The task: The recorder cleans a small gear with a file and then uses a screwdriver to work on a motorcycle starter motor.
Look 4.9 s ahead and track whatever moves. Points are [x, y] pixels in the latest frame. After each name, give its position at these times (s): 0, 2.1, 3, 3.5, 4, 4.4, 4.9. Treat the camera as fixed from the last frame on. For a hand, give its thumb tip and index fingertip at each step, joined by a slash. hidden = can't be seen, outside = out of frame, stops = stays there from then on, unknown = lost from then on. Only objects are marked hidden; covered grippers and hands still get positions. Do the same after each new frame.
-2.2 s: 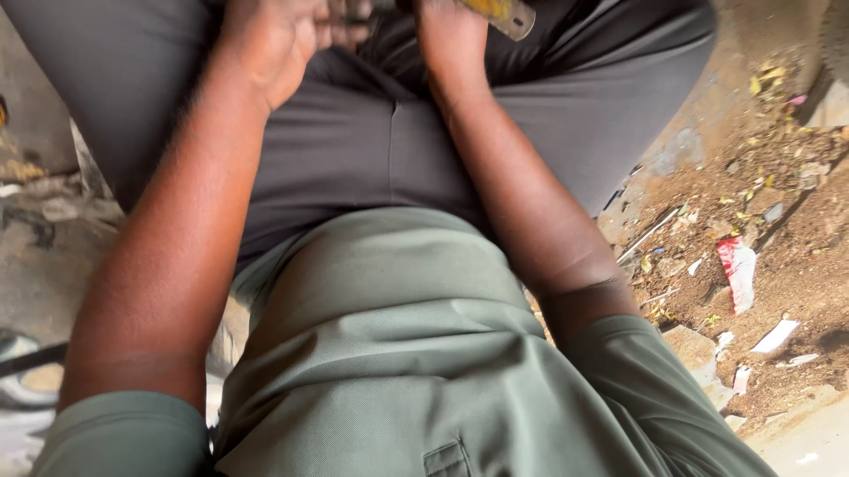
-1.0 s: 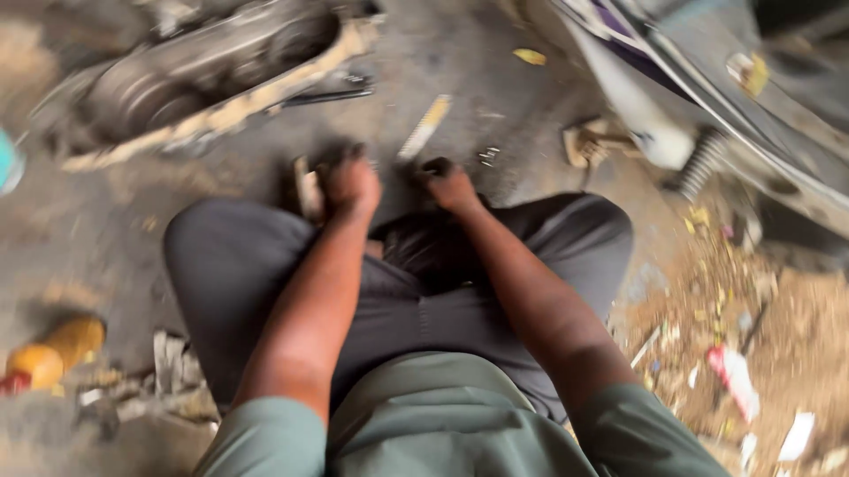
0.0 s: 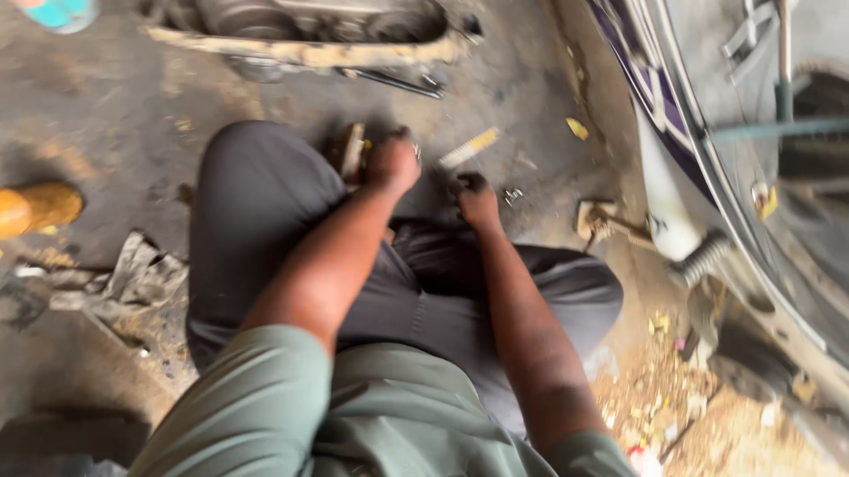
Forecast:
small metal gear: [415, 152] [605, 324] [596, 195] [587, 179] [614, 192] [603, 191] [612, 175]
yellow hacksaw blade: [468, 148] hidden [766, 230] [769, 221] [766, 200] outside [779, 162]
left hand: [412, 152]/[407, 150] [614, 353]/[635, 313] [605, 208]/[592, 185] [600, 182]/[597, 157] [629, 200]/[620, 185] [613, 176]/[609, 195] [611, 157]/[606, 167]
right hand: [452, 180]/[457, 176] outside [652, 209]/[664, 181] [647, 208]/[657, 183] [641, 207]/[649, 192] [750, 203]/[715, 196] [783, 178]/[669, 185]

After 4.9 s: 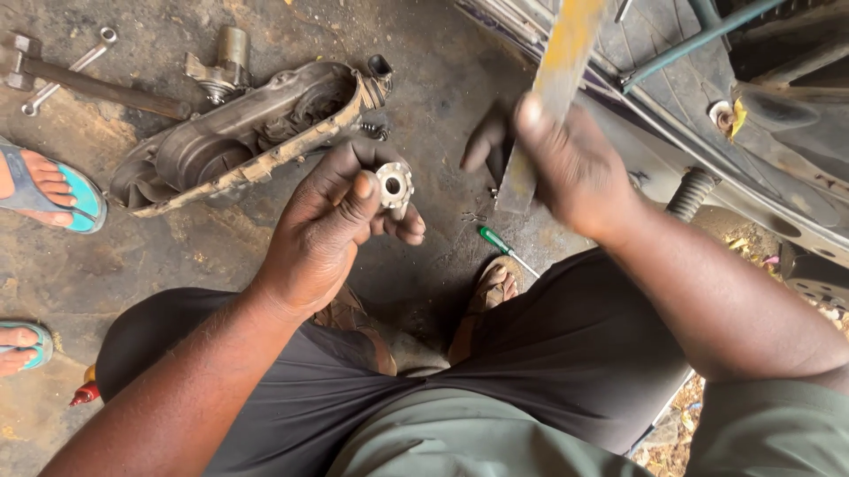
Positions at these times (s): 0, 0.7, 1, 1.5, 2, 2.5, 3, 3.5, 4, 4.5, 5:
small metal gear: [393, 186] [407, 216] [402, 217] [405, 221] [396, 220] [399, 220] [406, 222] [406, 222] [405, 217] [405, 214] [404, 222]
yellow hacksaw blade: [554, 86] [591, 182] [586, 261] [566, 291] [566, 285] [571, 279] [577, 272] [581, 242] [590, 207] [595, 210] [609, 179]
left hand: [362, 181]/[399, 176] [377, 211]/[415, 208] [370, 216]/[408, 207] [373, 222]/[400, 210] [366, 220]/[401, 204] [368, 216]/[405, 204] [377, 220]/[410, 211] [378, 214]/[409, 208] [374, 212]/[416, 202] [374, 208]/[414, 196] [368, 194]/[420, 213]
right hand: [526, 115]/[477, 155] [453, 220]/[451, 195] [448, 233]/[447, 213] [442, 241]/[440, 218] [444, 235]/[443, 222] [435, 234]/[445, 227] [437, 232]/[442, 223] [440, 237]/[447, 238] [438, 224]/[450, 230] [439, 222]/[443, 222] [452, 223]/[452, 216]

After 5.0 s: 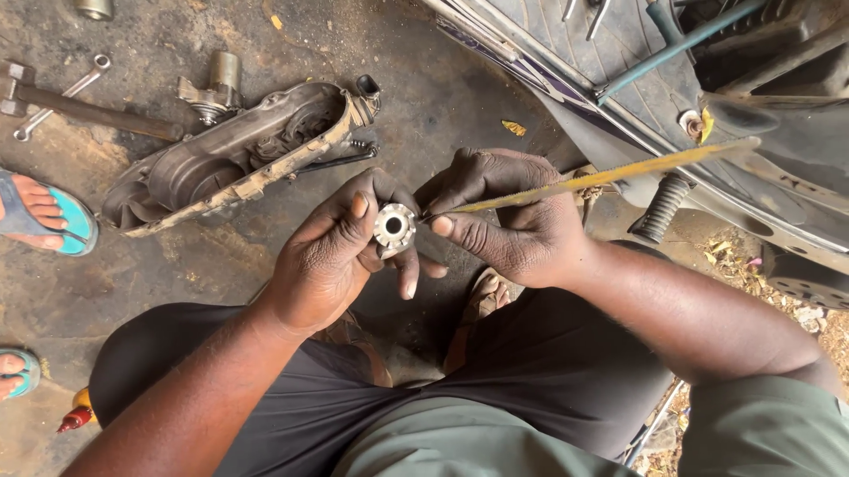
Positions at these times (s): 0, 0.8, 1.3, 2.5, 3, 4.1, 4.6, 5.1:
yellow hacksaw blade: [590, 180] [573, 234] [554, 305] [563, 282] [547, 306] [562, 273] [562, 281] [553, 280]
left hand: [358, 200]/[409, 218] [369, 201]/[408, 220] [365, 203]/[406, 217] [365, 205]/[405, 217] [364, 207]/[404, 216] [369, 193]/[408, 221] [369, 193]/[409, 224] [369, 185]/[402, 234]
right hand: [441, 226]/[441, 220] [428, 230]/[434, 218] [429, 236]/[433, 221] [426, 241]/[432, 222] [428, 255]/[425, 226] [433, 234]/[432, 224] [427, 231]/[429, 219] [427, 247]/[427, 229]

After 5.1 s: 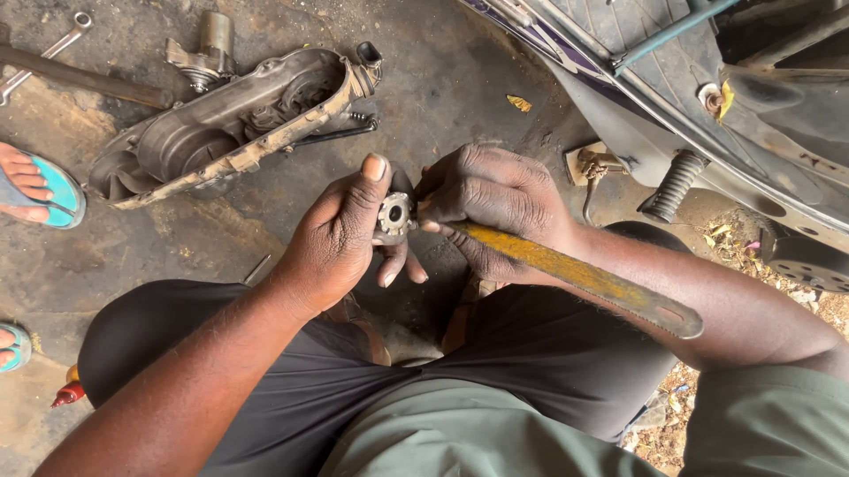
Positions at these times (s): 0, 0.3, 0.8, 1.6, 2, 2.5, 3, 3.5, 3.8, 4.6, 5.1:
yellow hacksaw blade: [564, 268] [566, 261] [571, 246] [585, 252] [585, 229] [582, 235] [586, 209] [590, 217] [583, 224] [580, 227] [605, 231]
left hand: [373, 165]/[405, 218] [373, 166]/[404, 213] [380, 167]/[407, 194] [375, 163]/[404, 202] [377, 166]/[401, 200] [377, 168]/[402, 201] [373, 167]/[403, 207] [372, 165]/[402, 207] [373, 165]/[402, 204] stops

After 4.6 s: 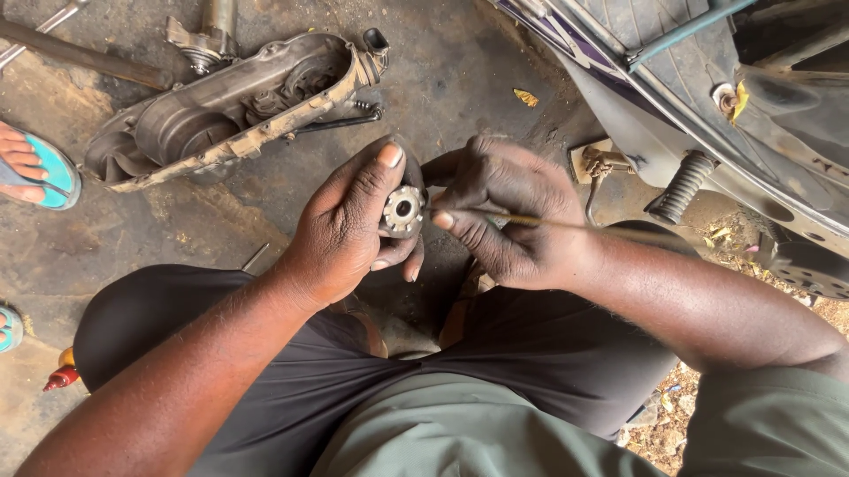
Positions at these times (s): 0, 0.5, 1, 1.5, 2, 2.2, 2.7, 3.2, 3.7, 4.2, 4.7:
small metal gear: [403, 209] [409, 213] [411, 218] [409, 219] [395, 231] [398, 235] [398, 235] [406, 230] hidden hidden hidden
yellow hacksaw blade: [597, 231] [623, 235] [611, 248] [607, 226] [581, 281] [570, 302] [569, 302] [585, 259] [523, 90] [443, 155] hidden
left hand: [388, 153]/[413, 193] [397, 157]/[419, 197] [407, 165]/[432, 191] [404, 164]/[424, 204] [397, 167]/[417, 210] [399, 171]/[425, 211] [399, 171]/[428, 206] [405, 166]/[430, 204] [438, 149]/[409, 136] [275, 184]/[242, 178] [152, 413]/[147, 418]
right hand: [438, 220]/[450, 210] [443, 216]/[451, 200] [440, 226]/[450, 209] [443, 222]/[450, 207] [453, 250]/[433, 226] [456, 253]/[434, 223] [461, 241]/[441, 224] [465, 241]/[440, 222] [434, 193]/[423, 139] [441, 231]/[441, 218] [424, 238]/[423, 223]

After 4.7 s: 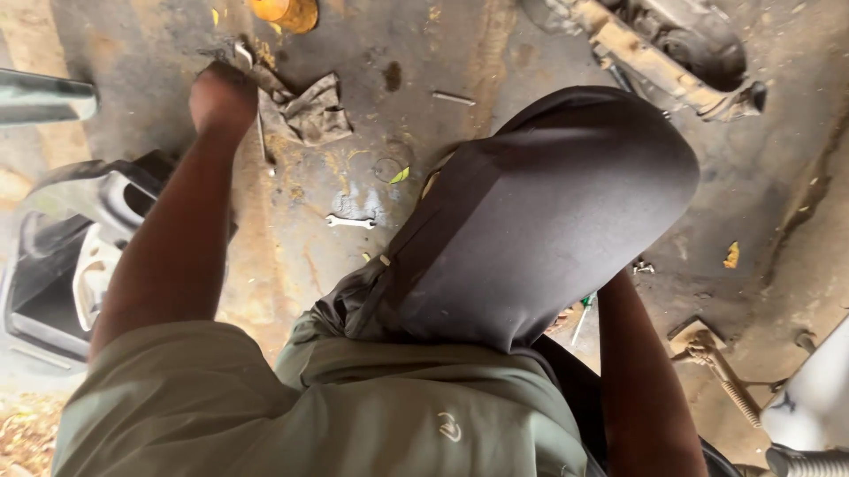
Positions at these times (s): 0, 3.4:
left hand: [251, 78]/[239, 75] outside
right hand: [547, 251]/[555, 240] [604, 251]/[627, 254]

